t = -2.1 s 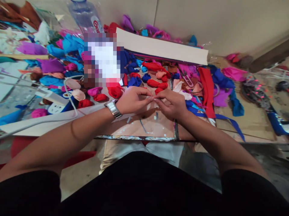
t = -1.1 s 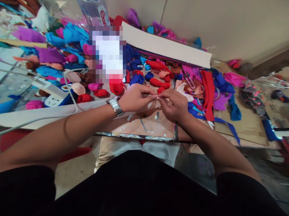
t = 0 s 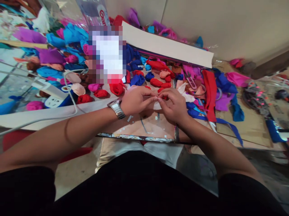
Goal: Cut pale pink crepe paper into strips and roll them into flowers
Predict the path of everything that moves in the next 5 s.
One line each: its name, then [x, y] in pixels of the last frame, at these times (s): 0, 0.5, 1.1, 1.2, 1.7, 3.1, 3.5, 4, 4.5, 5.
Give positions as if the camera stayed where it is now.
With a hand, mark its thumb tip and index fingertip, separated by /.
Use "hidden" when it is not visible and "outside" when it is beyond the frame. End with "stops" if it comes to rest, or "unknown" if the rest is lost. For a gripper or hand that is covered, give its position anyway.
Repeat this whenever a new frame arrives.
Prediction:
left hand: [159, 99]/[156, 100] [160, 99]/[155, 100] [158, 99]/[155, 101] [159, 100]/[155, 101] [155, 95]/[153, 99] [156, 97]/[153, 101] [153, 98]/[154, 101] [153, 98]/[153, 102] [156, 97]/[155, 101] [158, 97]/[155, 99]

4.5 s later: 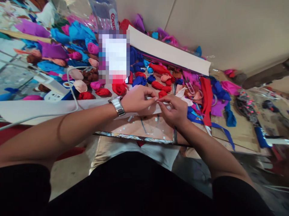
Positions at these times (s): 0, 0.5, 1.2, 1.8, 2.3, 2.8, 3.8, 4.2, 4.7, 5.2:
left hand: [158, 99]/[156, 102] [160, 99]/[157, 101] [160, 99]/[157, 100] [163, 101]/[156, 100] [161, 101]/[156, 100] [160, 101]/[156, 102] [157, 101]/[150, 105] [151, 101]/[153, 103] [156, 100]/[152, 104] [157, 100]/[153, 103]

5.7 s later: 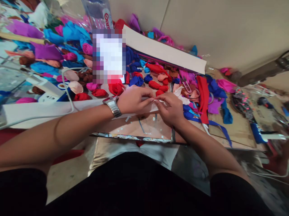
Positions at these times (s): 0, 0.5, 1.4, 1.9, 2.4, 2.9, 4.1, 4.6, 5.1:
left hand: [155, 100]/[151, 101] [155, 101]/[151, 101] [157, 104]/[152, 103] [156, 104]/[150, 104] [153, 100]/[149, 100] [155, 104]/[146, 106] [150, 102]/[147, 103] [151, 102]/[148, 104] [154, 103]/[150, 104]

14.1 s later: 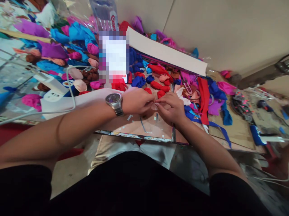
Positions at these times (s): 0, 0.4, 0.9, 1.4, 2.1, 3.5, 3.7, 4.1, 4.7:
left hand: [153, 103]/[149, 103] [151, 103]/[149, 102] [151, 102]/[149, 103] [150, 103]/[149, 103] [151, 103]/[149, 104] [153, 106]/[149, 108] [152, 106]/[148, 109] [152, 108]/[150, 110] [153, 107]/[148, 109]

